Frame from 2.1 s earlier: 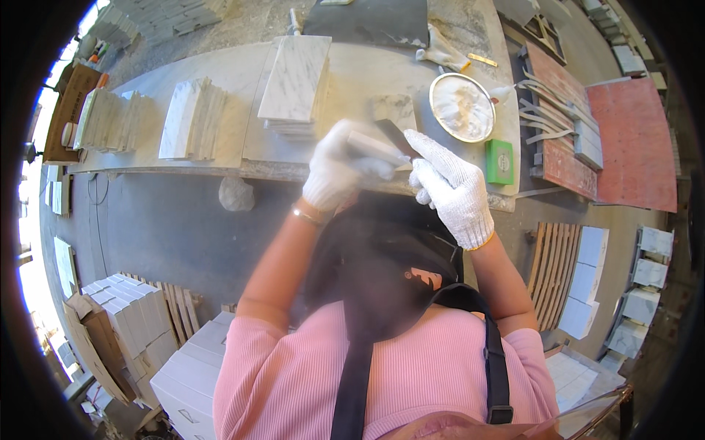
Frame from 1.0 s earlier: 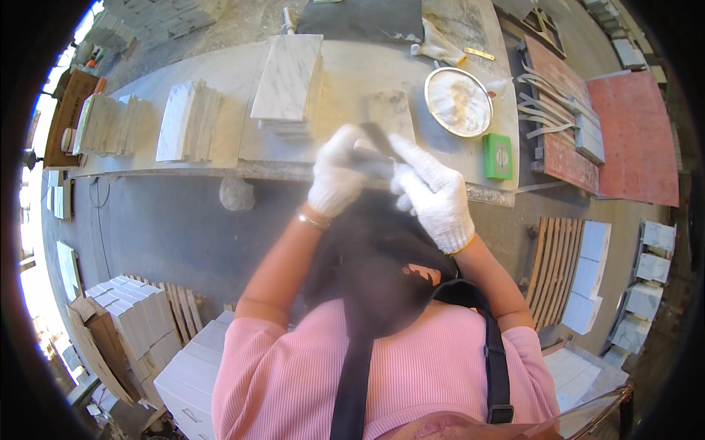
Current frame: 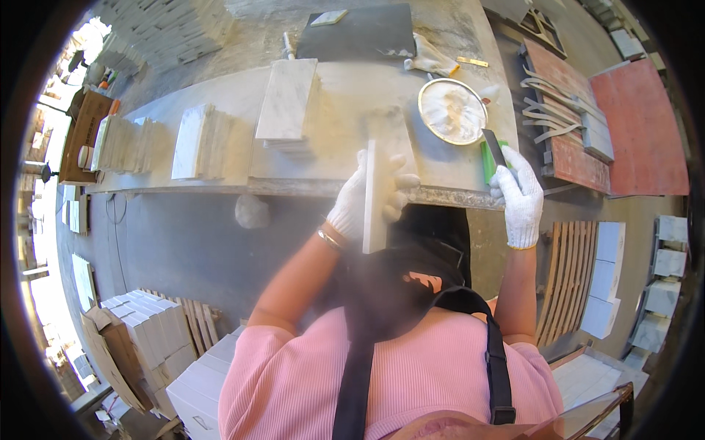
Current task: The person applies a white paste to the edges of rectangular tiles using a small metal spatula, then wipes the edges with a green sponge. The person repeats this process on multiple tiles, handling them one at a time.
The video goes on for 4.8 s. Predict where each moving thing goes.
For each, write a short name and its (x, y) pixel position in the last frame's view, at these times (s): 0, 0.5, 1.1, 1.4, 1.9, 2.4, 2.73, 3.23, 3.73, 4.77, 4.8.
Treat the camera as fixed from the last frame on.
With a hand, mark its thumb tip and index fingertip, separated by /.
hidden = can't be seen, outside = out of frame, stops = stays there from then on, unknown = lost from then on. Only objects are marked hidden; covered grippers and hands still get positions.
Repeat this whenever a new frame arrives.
small metal spatula: (495, 151) (478, 129) (482, 136) stops
green sponge block: (490, 161) (490, 161) (490, 161) (490, 161) (485, 154) (536, 208) (530, 194) (540, 194) (531, 184) (530, 192) (528, 190)
white marble tile: (374, 197) (390, 219) (410, 229) (447, 222) (437, 192) (496, 178) (498, 183) stops
left hand: (359, 149)/(402, 161) (411, 180)/(443, 201) (430, 187)/(465, 212) (427, 208)/(435, 215) (429, 189)/(421, 187) (499, 173)/(486, 173) (497, 177)/(489, 159) (494, 204)/(507, 178) (492, 206)/(508, 181) (497, 206)/(508, 180) (498, 205)/(509, 179)
right hand: (502, 170)/(503, 150) (482, 131)/(482, 123) (439, 210)/(436, 194) (470, 209)/(464, 202) (474, 174)/(495, 151) (540, 217)/(537, 196) (536, 203)/(531, 184) (547, 203)/(542, 186) (529, 198)/(536, 180) stops

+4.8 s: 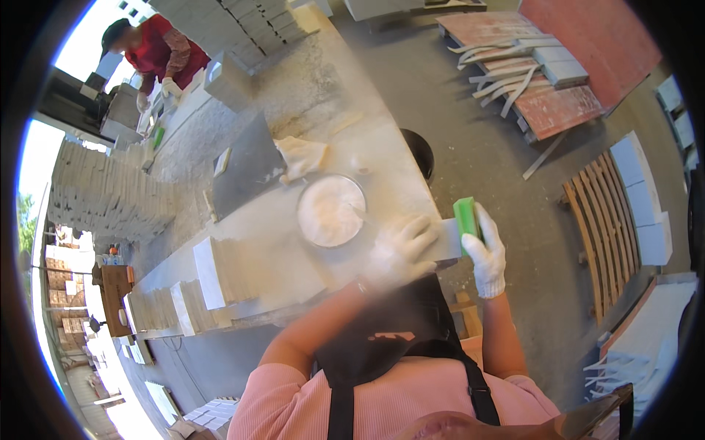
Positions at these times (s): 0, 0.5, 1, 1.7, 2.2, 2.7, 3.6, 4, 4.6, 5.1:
green sponge block: (467, 223) (464, 218) (464, 217) (472, 219) (472, 235) (465, 233) stops
left hand: (432, 264)/(432, 231) (431, 264)/(433, 231) (432, 263)/(433, 232) (429, 264)/(434, 234) (430, 263)/(432, 228) (437, 274)/(436, 214) stops
right hand: (465, 236)/(473, 208) (461, 234)/(471, 205) (460, 232)/(470, 204) (474, 225)/(476, 204) (483, 243)/(473, 217) (469, 248)/(468, 219) (466, 248)/(467, 216) (468, 246)/(465, 216) (472, 258)/(468, 222) (468, 253)/(467, 218)

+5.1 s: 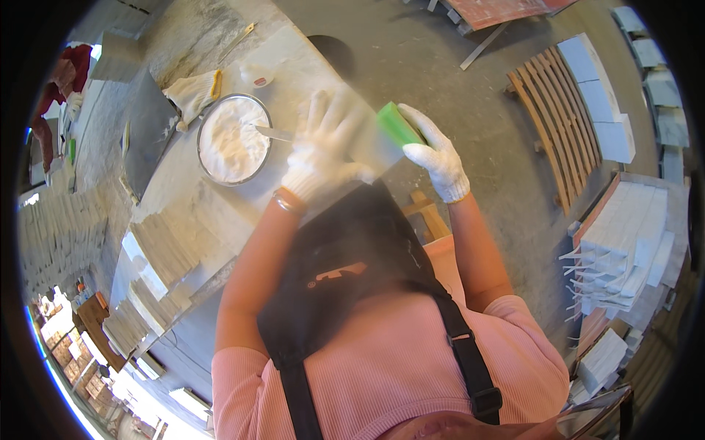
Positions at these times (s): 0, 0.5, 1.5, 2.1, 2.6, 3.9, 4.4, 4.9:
green sponge block: (400, 128) (396, 122) (364, 93) (320, 120) stops
white marble tile: (366, 137) (364, 133) (350, 192) (334, 211) (344, 209) (321, 207) (300, 232) (148, 266)
left hand: (378, 178)/(360, 108) (371, 173)/(360, 107) (379, 224)/(348, 157) (355, 231)/(321, 182) (360, 233)/(333, 178) (223, 224)/(284, 199) (257, 260)/(267, 238) (155, 298)/(150, 276)
right hand: (408, 147)/(400, 108) (410, 133)/(398, 105) (365, 118)/(365, 76) (341, 185)/(333, 125) (366, 202)/(352, 181) (355, 199)/(339, 160) (325, 163)/(305, 171) (309, 161)/(294, 167)

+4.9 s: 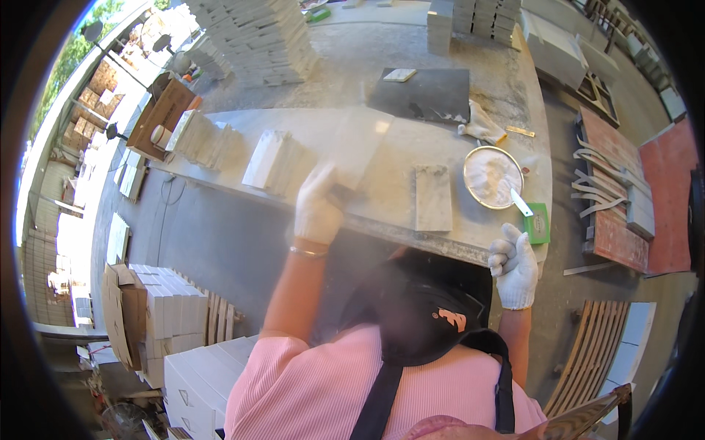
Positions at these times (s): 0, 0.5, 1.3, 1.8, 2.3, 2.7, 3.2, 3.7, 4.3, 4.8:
grey-veined marble tile: (433, 198) (433, 198) (428, 203) (393, 198) (262, 156) stops
white marble tile: hidden hidden hidden (427, 202) (427, 202) (427, 202) (427, 202) (429, 205) (444, 234) (453, 253)
left hand: (330, 167)/(340, 153) (327, 167)/(314, 157) (420, 215)/(411, 207) (361, 206)/(369, 192) (243, 154)/(250, 153) (250, 156)/(245, 151) (400, 220)/(401, 213) (417, 207)/(425, 211) (436, 245)/(443, 226) (415, 186)/(403, 174)
right hand: (529, 234)/(506, 228) (468, 237)/(465, 228) (447, 244)/(446, 229) (457, 243)/(447, 230) (476, 244)/(466, 233) (475, 241)/(469, 229) (449, 230)/(453, 216) (445, 216)/(438, 209) (457, 237)/(454, 239) (469, 256)/(465, 251)

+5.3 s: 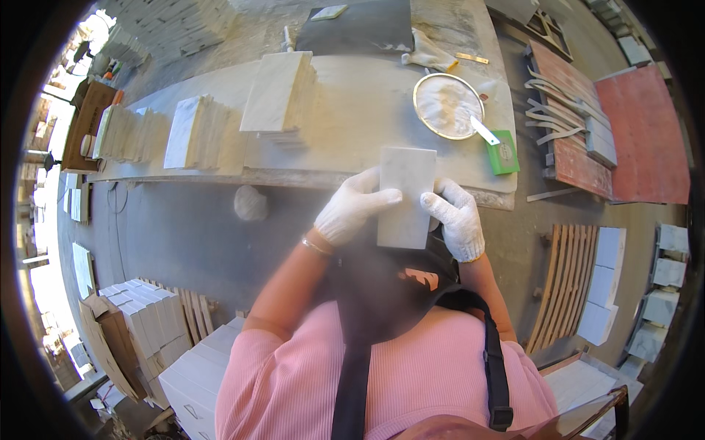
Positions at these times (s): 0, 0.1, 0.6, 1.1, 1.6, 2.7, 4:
white marble tile: (405, 198) (405, 196) (415, 200) (422, 200) (407, 164) (424, 178) (436, 212)
left hand: (398, 193)/(403, 171) (400, 196)/(405, 173) (411, 206)/(416, 181) (419, 204)/(422, 180) (385, 152)/(399, 148) (404, 161)/(415, 156) (434, 188)/(427, 191)
right hand: (426, 197)/(420, 188) (429, 187)/(426, 174) (440, 147)/(454, 119) (429, 145)/(453, 112) (405, 217)/(448, 163) (458, 200)/(451, 183) (484, 206)/(469, 194)

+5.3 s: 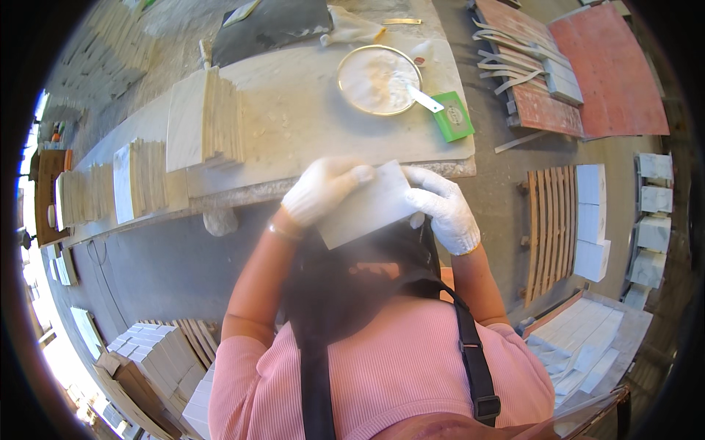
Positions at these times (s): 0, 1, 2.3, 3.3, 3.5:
green sponge block: (452, 117) (452, 111) (488, 145) (498, 122) (475, 119)
white marble tile: (365, 205) (419, 163) (458, 145) (456, 164) (444, 178)
left hand: (370, 174)/(368, 176) (413, 185)/(426, 141) (454, 167)/(466, 137) (448, 190)/(462, 154) (438, 205)/(452, 157)
right hand: (412, 195)/(396, 174) (447, 128)/(463, 102) (485, 154)/(493, 137) (499, 129)/(498, 113) (475, 124)/(480, 108)

